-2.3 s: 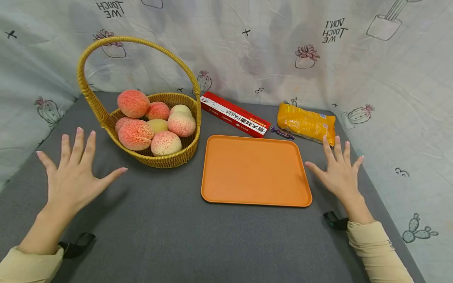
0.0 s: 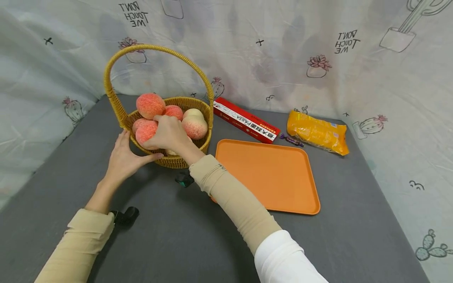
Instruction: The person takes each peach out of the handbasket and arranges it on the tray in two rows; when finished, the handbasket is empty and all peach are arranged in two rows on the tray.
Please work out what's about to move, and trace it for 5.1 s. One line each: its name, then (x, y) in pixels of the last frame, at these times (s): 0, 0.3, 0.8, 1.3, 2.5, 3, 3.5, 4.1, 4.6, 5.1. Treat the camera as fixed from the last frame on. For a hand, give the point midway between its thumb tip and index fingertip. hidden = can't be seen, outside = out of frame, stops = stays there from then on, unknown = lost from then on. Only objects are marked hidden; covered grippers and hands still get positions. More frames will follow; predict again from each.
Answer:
pink and yellow peach: (147, 133) (151, 130) (181, 124) (210, 127) (231, 143) (227, 143) stops
right hand: (144, 131) (147, 127) (182, 122) (213, 126) (232, 142) (228, 140) (204, 133) (169, 143) stops

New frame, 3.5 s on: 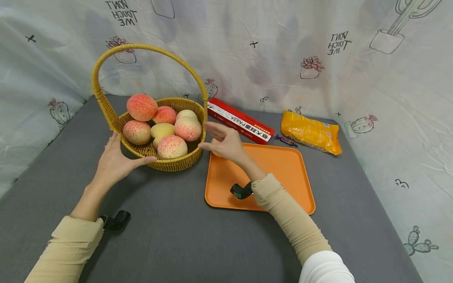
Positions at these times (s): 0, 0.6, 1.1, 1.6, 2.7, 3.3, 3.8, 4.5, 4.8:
pale speckled peach: (172, 148) (169, 147) (170, 147) (169, 147) (209, 140) (245, 140) (249, 145) stops
right hand: (199, 134) (162, 145) (162, 148) (162, 146) (212, 135) (246, 136) (248, 141) (249, 148) (248, 145)

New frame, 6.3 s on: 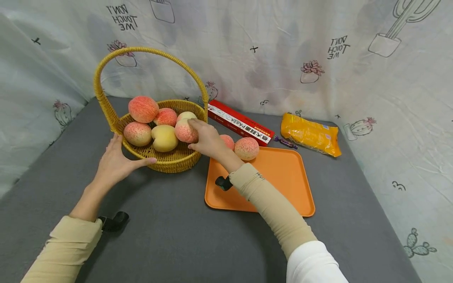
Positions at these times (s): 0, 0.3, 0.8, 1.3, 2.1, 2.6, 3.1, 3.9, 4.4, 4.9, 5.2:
pink peach: (186, 130) (185, 130) (183, 128) (203, 129) (267, 139) (273, 148) (271, 151) stops
right hand: (184, 132) (184, 130) (180, 129) (203, 129) (269, 138) (275, 147) (273, 149) (273, 142) (248, 128) (192, 134) (168, 137)

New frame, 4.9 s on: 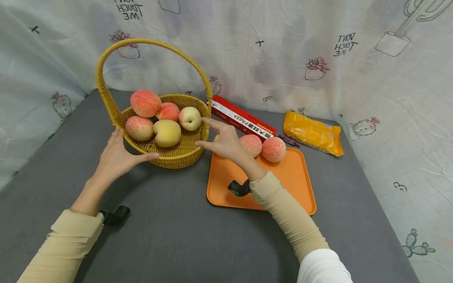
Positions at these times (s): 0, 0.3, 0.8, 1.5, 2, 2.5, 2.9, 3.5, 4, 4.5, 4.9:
yellow peach: (167, 133) (167, 133) (162, 133) (169, 129) (174, 119) (216, 124) (250, 143) (296, 145) (302, 152) (298, 154) (299, 156)
right hand: (195, 131) (171, 134) (159, 133) (165, 128) (178, 117) (220, 124) (254, 141) (300, 145) (306, 151) (301, 154) (299, 148)

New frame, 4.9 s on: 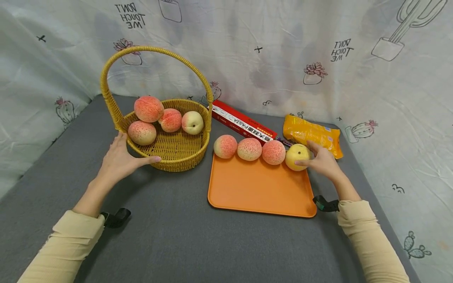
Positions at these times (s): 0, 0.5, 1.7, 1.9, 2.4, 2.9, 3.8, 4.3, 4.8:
pink and cream peach: (193, 123) (193, 123) (188, 121) (187, 121) (187, 124) (186, 130) (194, 128) (224, 148) (225, 169)
right hand: (299, 150) (247, 140) (181, 123) (182, 122) (184, 122) (183, 130) (194, 128) (226, 150) (226, 170)

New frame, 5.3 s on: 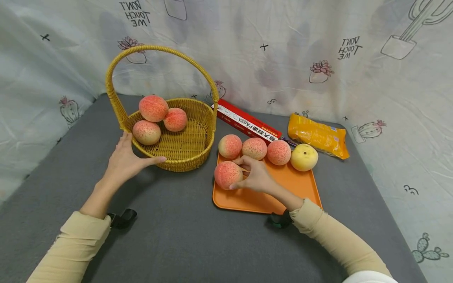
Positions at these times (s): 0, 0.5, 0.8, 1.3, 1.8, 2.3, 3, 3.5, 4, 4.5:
right hand: (230, 178) (235, 180) (237, 182) (231, 180) (229, 179) (226, 160) (161, 109) (150, 105) (151, 111) (150, 113)

